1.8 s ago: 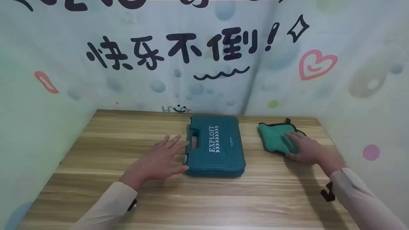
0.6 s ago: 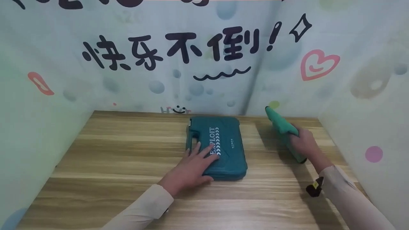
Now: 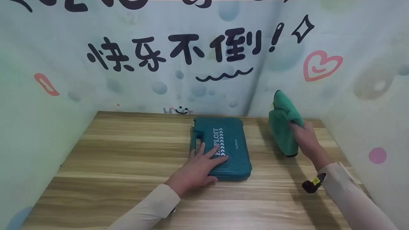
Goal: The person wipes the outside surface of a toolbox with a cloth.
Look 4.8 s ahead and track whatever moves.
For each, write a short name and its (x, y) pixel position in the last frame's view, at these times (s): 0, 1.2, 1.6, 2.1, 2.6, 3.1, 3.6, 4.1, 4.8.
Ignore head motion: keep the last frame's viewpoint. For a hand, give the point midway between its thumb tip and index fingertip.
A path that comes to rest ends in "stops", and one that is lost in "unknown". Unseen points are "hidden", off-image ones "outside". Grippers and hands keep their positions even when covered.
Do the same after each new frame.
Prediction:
green cloth with black trim: (284, 123) (236, 122) (236, 123) (235, 122) (232, 123) (222, 123) (219, 123) (216, 125) (211, 130)
right hand: (288, 115) (239, 119) (237, 119) (235, 120) (229, 121) (215, 121) (212, 122) (211, 125) (209, 131)

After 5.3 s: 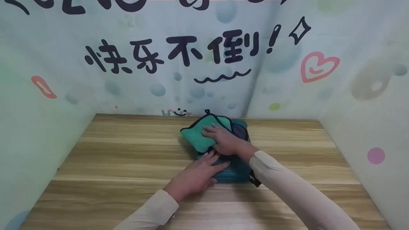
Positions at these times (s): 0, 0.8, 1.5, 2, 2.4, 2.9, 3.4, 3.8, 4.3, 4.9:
green cloth with black trim: (209, 132) (206, 138) (207, 139) (212, 132) (225, 125) (226, 125) (227, 126) (226, 131) (226, 138) (226, 147)
left hand: (221, 167) (221, 168) (221, 167) (221, 167) (221, 167) (217, 165) (213, 161) stops
right hand: (207, 134) (205, 143) (207, 144) (212, 133) (228, 125) stops

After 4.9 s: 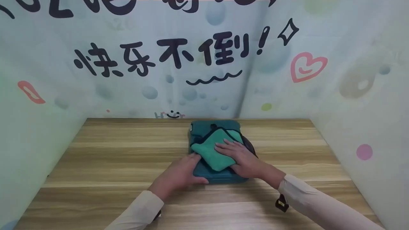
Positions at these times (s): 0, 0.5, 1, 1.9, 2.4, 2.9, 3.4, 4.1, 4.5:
green cloth with black trim: (219, 148) (219, 154) (216, 159) (213, 165) (214, 166) (220, 165) (224, 158) (224, 136) (226, 125)
right hand: (222, 151) (218, 157) (213, 163) (206, 169) (210, 170) (220, 168) (233, 160) (230, 137) (230, 124)

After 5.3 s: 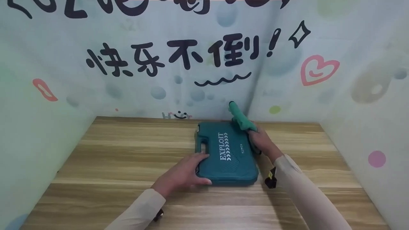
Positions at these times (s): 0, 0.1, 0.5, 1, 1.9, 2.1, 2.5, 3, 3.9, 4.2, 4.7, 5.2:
green cloth with black trim: (243, 123) (244, 123) (247, 125) (250, 129) (253, 140) (253, 140) (253, 137) (254, 142) (256, 151) (255, 145) (255, 136) (254, 132)
right hand: (245, 122) (245, 124) (248, 130) (249, 131) (252, 139) (252, 141) (251, 137) (252, 144) (255, 151) (253, 145) (253, 137) (253, 133)

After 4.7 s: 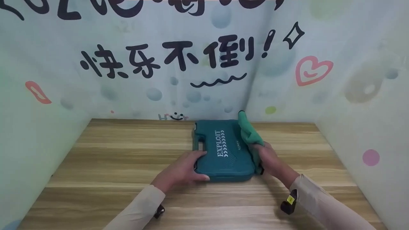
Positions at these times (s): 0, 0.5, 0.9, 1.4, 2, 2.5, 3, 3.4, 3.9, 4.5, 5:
green cloth with black trim: (251, 137) (251, 132) (248, 129) (245, 126) (237, 121) (232, 119) (230, 117) (229, 117) (219, 117) (201, 117) (193, 118)
right hand: (249, 138) (250, 133) (247, 129) (247, 125) (242, 119) (237, 115) (234, 114) (232, 115) (222, 115) (206, 115) (199, 116)

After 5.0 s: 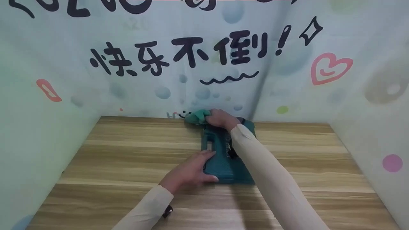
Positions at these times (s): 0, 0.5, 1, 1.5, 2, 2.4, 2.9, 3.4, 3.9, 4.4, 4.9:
green cloth with black trim: (202, 117) (203, 117) (210, 115) (226, 114) (239, 116) (234, 116) (210, 117) (201, 120) (202, 123) (208, 125) (220, 133)
right hand: (208, 115) (208, 114) (216, 111) (230, 113) (242, 115) (235, 116) (217, 116) (206, 119) (201, 118) (210, 123) (223, 133)

